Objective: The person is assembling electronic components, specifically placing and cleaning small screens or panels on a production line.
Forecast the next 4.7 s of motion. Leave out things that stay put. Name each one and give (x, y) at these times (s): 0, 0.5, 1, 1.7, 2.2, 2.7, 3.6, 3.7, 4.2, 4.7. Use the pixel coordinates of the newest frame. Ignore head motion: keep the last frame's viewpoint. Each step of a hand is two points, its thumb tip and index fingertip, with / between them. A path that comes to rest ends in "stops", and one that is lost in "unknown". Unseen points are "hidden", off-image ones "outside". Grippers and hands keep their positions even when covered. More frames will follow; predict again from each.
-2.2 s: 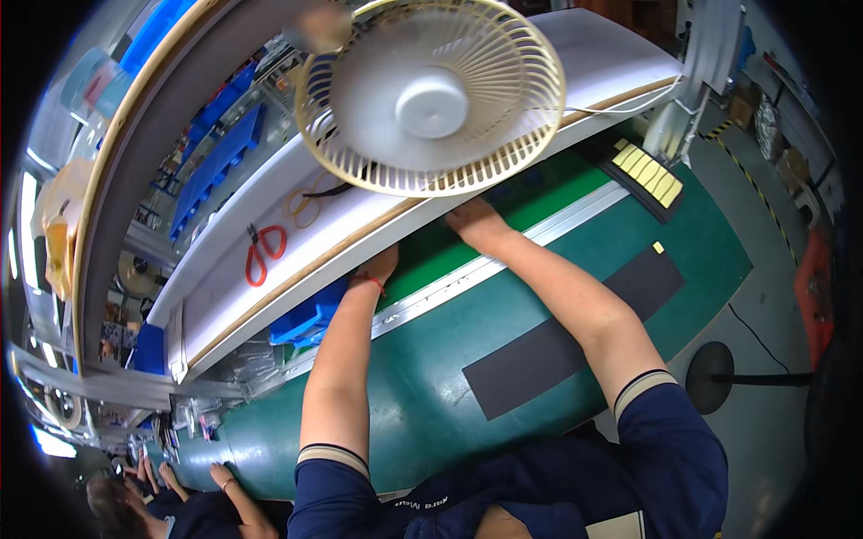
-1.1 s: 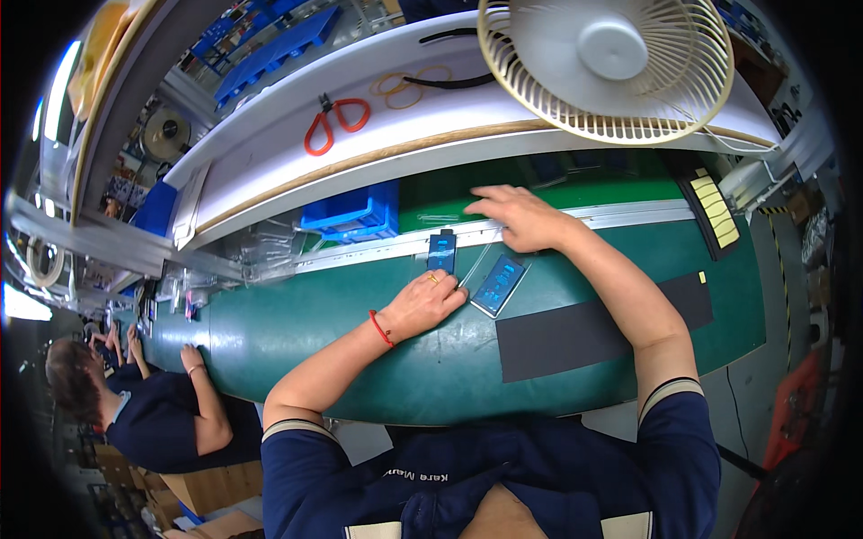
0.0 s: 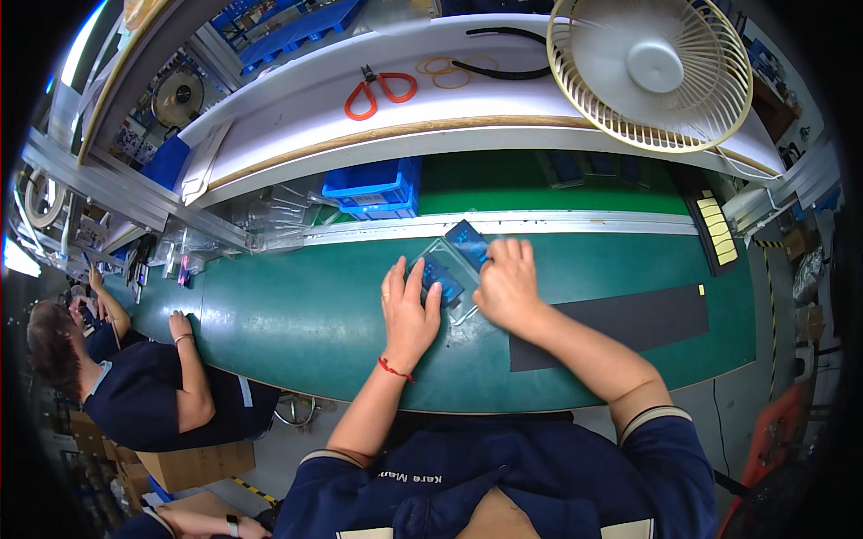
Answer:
blue panel in clear tray: (437, 280) (418, 287) stops
blue panel in clear tray: (468, 247) (464, 270) (461, 268) (462, 270) (462, 269) (461, 270) (449, 270) (449, 267) (429, 271) (422, 277)
blue panel in clear tray: hidden hidden hidden hidden hidden hidden (537, 171) (542, 204) (482, 266) (475, 273)
left hand: (437, 285)/(422, 261) (452, 304)/(441, 274) (491, 318)/(487, 293) (494, 325)/(489, 298) (490, 323)/(489, 296) (487, 322)/(484, 298) (466, 321)/(466, 302) (461, 320)/(461, 302) (483, 327)/(487, 298) (495, 332)/(500, 309)
right hand: (483, 288)/(491, 278) (574, 217)/(578, 208) unknown

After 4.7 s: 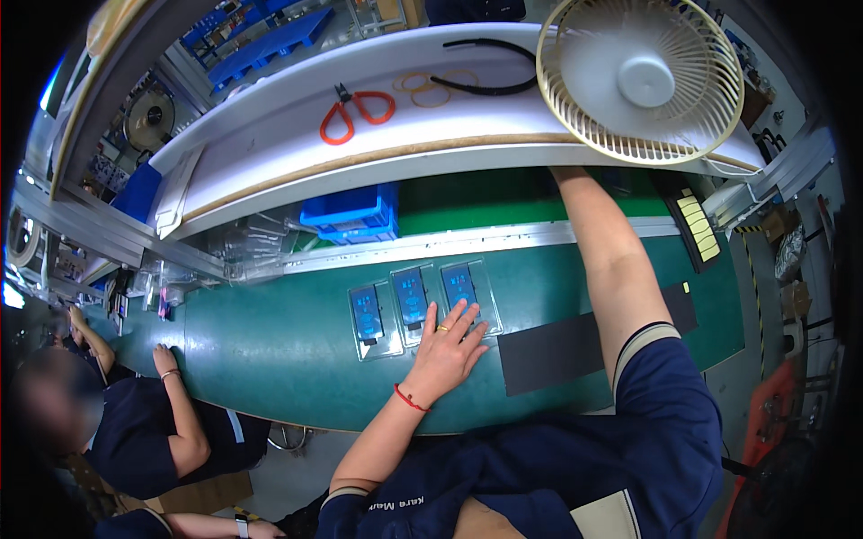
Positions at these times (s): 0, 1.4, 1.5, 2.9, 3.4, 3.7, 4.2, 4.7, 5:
blue panel in clear tray: (368, 315) (368, 315) (368, 315) (361, 316) (356, 318) (360, 330) stops
blue panel in clear tray: hidden (580, 184) (584, 196) (564, 269) stops
small black foam sticker: hidden hidden hidden hidden hidden hidden (386, 320) (380, 336) (370, 339)
left hand: (485, 348)/(488, 325) (506, 342)/(510, 315) (509, 340)/(513, 313) (405, 349)/(399, 330) (384, 359)/(382, 330) (401, 366)/(385, 336) (393, 363)/(372, 333) (385, 344)/(374, 333) (375, 344)/(368, 338)
right hand: (523, 134)/(528, 113) (592, 206)/(582, 168) (595, 214)/(580, 176) (695, 301)/(697, 287) (702, 275)/(707, 268) (479, 286)/(468, 281) (388, 313)/(369, 297) (384, 339)/(375, 329) (379, 339)/(378, 331)

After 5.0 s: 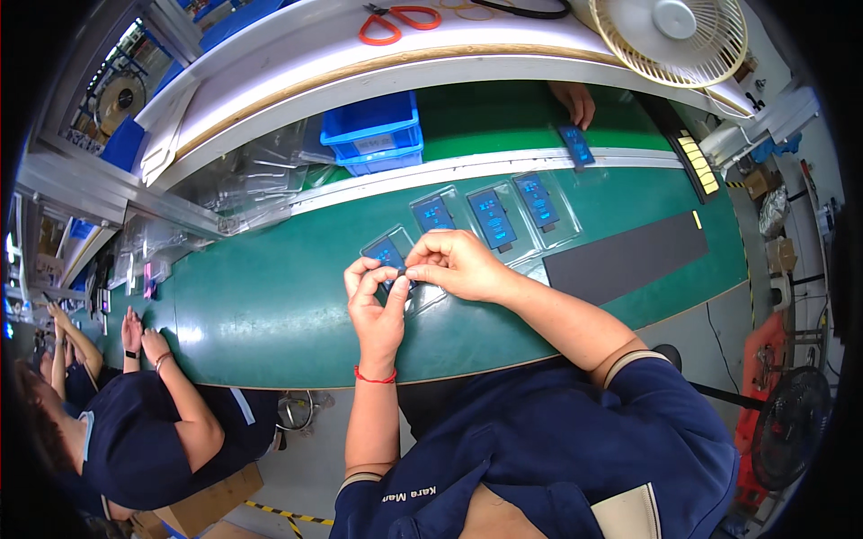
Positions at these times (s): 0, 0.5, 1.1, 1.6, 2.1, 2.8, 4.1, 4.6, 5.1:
small black foam sticker: (403, 274) (415, 229) (398, 238) hidden hidden (391, 247) stops
left hand: (409, 279)/(400, 273) (420, 305)/(407, 267) (423, 313)/(405, 269) (421, 317)/(406, 272) (403, 314)/(379, 267) (412, 314)/(390, 269) unknown
right hand: (414, 272)/(412, 263) (416, 228)/(420, 224) (402, 238)/(403, 232) (408, 250)/(409, 243) (653, 202)/(648, 193) (710, 237)/(710, 228) (413, 262)/(412, 255) (414, 274)/(415, 272) (430, 257)/(421, 264)

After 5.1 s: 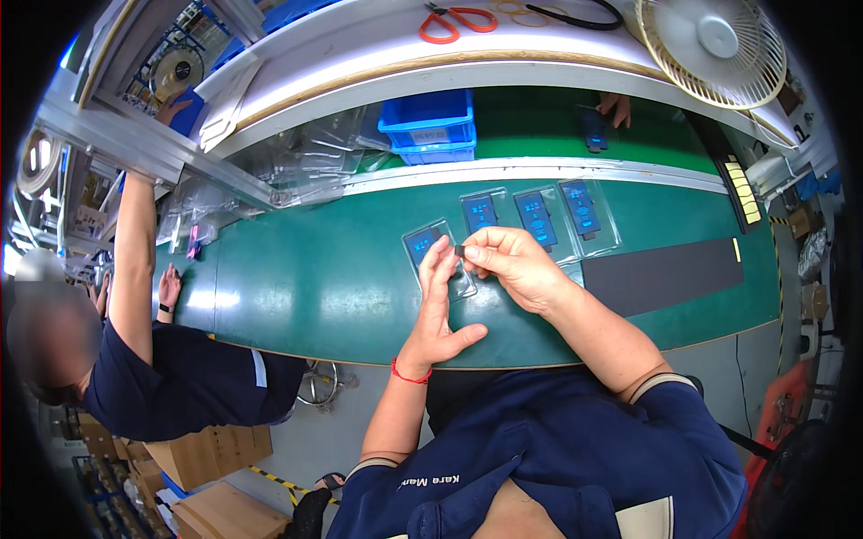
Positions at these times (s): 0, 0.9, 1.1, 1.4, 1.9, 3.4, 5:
blue panel in clear tray: (481, 217) (470, 227) stops
small black foam sticker: (460, 251) (484, 208) (482, 209) (482, 210) hidden (483, 209) (483, 209)
left hand: (488, 332)/(453, 247) (494, 278)/(491, 241) (494, 278)/(492, 242) (493, 280)/(492, 244) (474, 278)/(477, 247) (493, 279)/(484, 237) (494, 280)/(485, 235)
right hand: (469, 249)/(459, 254) (487, 202)/(486, 198) (484, 205)/(487, 201) (483, 209)/(487, 205) (598, 195)/(596, 190) (492, 235)/(487, 232) (497, 241)/(498, 240)

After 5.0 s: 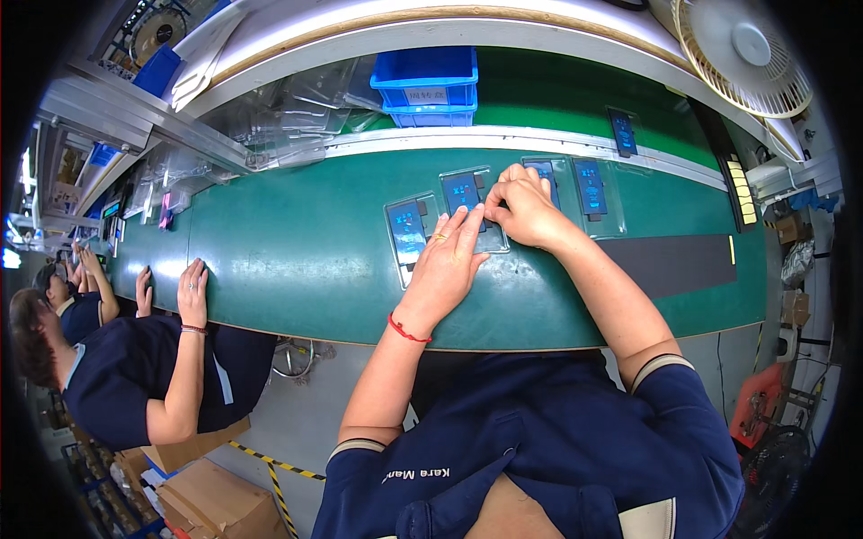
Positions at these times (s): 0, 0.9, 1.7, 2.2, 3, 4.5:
blue panel in clear tray: (409, 233) (400, 232) (260, 242) (260, 242) (260, 242) hidden
blue panel in clear tray: (465, 199) (451, 200) (297, 223) (297, 223) (297, 223) hidden
blue panel in clear tray: (542, 182) (542, 182) (542, 182) (517, 217) hidden (501, 233)
left hand: (486, 256)/(481, 207) (463, 261)/(470, 228) (447, 232)/(451, 203) (523, 277)/(533, 238) unknown
right hand: (491, 215)/(491, 213) (502, 232)/(503, 218) (729, 276)/(730, 268) (734, 276)/(739, 267) (522, 207)/(514, 201) (727, 280)/(730, 270)

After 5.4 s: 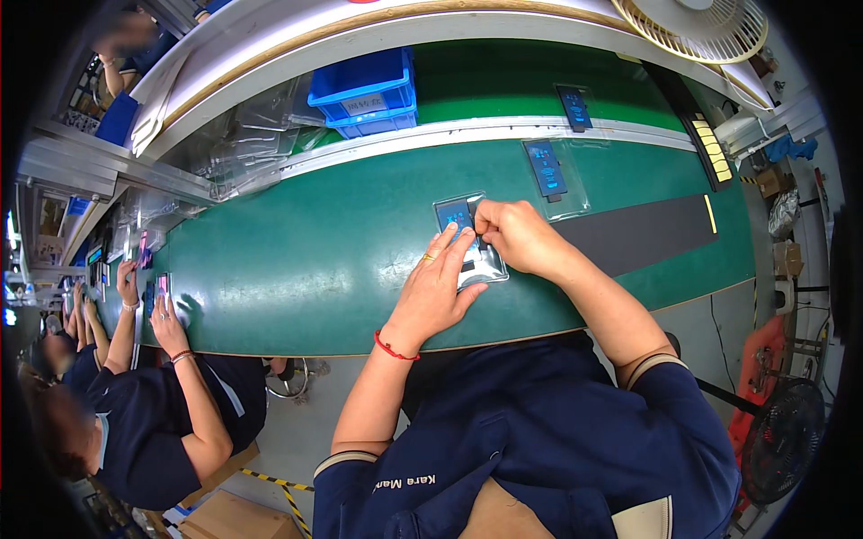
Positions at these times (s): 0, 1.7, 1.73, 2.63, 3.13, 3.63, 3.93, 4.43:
blue panel in clear tray: (460, 230) (416, 228) (398, 225) (315, 233) stops
blue panel in clear tray: (546, 170) (546, 170) (546, 170) (522, 173) (472, 224) (463, 229) (462, 228) (469, 225)
left hand: (484, 287)/(470, 231) (430, 274)/(421, 229) (412, 272)/(402, 227) (544, 233)/(539, 183) (499, 285)/(496, 242) (490, 289)/(487, 250) stops
right hand: (488, 233)/(487, 230) (526, 228)/(524, 213) (559, 217)/(558, 203) (715, 221)/(718, 230) (700, 189)/(700, 180) (485, 197)/(478, 196) (482, 199)/(477, 197) (485, 213)/(490, 210)

